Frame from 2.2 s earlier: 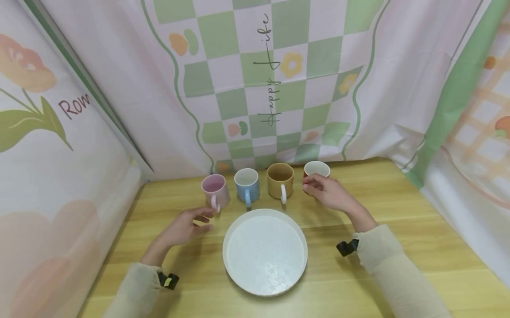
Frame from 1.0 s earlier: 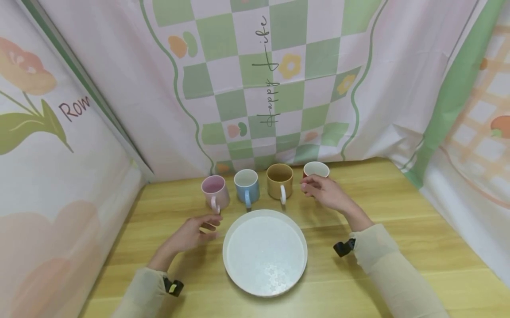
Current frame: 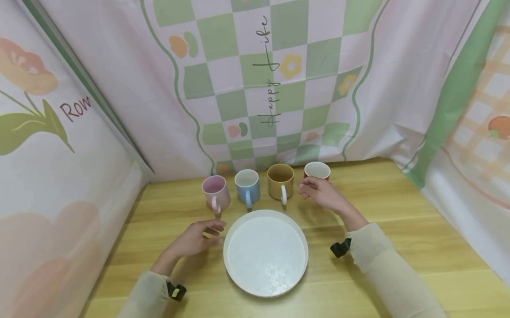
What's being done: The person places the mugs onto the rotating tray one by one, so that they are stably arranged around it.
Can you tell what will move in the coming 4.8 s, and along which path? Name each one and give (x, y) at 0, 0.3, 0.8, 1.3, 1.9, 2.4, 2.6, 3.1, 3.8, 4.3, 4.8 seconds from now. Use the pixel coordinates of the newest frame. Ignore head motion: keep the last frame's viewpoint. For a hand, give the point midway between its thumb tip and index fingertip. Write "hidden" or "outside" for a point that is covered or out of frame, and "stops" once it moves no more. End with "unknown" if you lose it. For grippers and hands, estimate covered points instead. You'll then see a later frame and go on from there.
right hand: (309, 186) (308, 187) (305, 189) (300, 190) (297, 192) (294, 194) (297, 192) (299, 191) stops

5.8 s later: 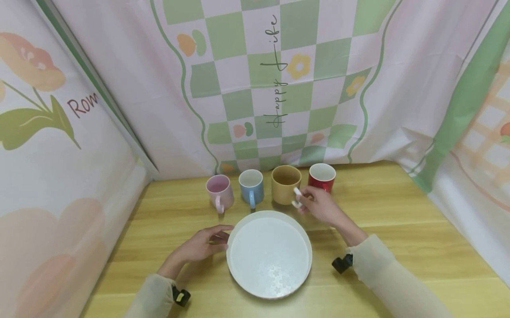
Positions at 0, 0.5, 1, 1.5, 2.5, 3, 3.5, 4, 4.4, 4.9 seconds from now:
yellow mug with white handle: (286, 185) (284, 187) (279, 193) (271, 199) (255, 217) (250, 223) (249, 227) stops
right hand: (308, 198) (308, 202) (304, 208) (299, 216) (287, 230) (283, 235) (281, 238) (282, 238) (279, 232) (279, 224)

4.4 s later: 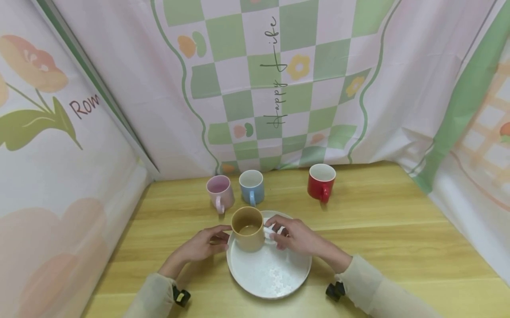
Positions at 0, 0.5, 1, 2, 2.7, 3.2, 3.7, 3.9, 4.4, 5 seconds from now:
right hand: (279, 232) (279, 224) (277, 219) (288, 206) (298, 200) (306, 197) (313, 194) (316, 193) (323, 191) (333, 189)

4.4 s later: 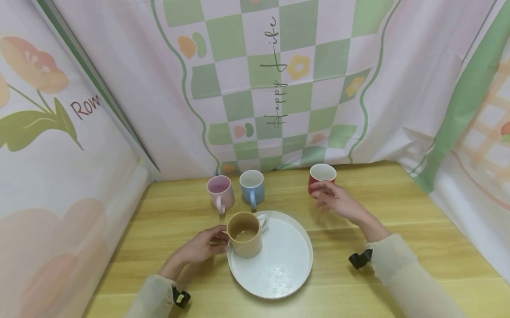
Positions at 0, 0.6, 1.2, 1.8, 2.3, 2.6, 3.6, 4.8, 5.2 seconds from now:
red mug with white inside: (322, 178) (322, 178) (322, 178) (322, 178) (321, 181) (322, 181) (321, 181) (313, 183) (306, 186)
right hand: (323, 191) (334, 189) (339, 186) (342, 187) (339, 189) (335, 189) (335, 192) (331, 196) (327, 200)

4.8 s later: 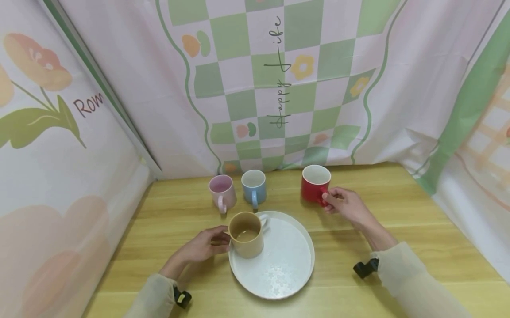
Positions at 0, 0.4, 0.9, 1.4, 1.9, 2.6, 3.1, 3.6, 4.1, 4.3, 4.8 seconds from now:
red mug with white inside: (316, 184) (309, 187) (304, 192) (297, 200) (291, 208) (285, 219) (280, 224) (277, 223) stops
right hand: (334, 197) (329, 200) (325, 207) (321, 216) (318, 224) (314, 234) (309, 238) (307, 238) (304, 231) (305, 229) (306, 224)

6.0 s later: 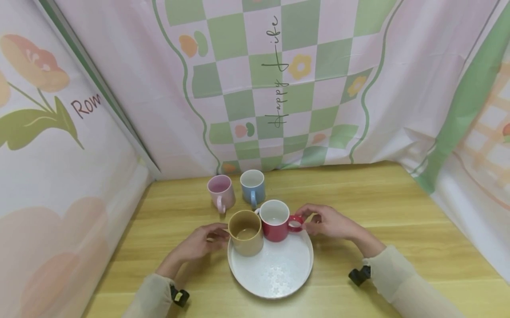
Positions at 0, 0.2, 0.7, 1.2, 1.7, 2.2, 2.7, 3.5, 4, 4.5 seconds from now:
left hand: (238, 236) (237, 233) (232, 225) (226, 215) (225, 209) (226, 206) (228, 204) (231, 201) stops
right hand: (310, 222) (312, 223) (315, 227) (314, 228) (314, 230) (315, 234) stops

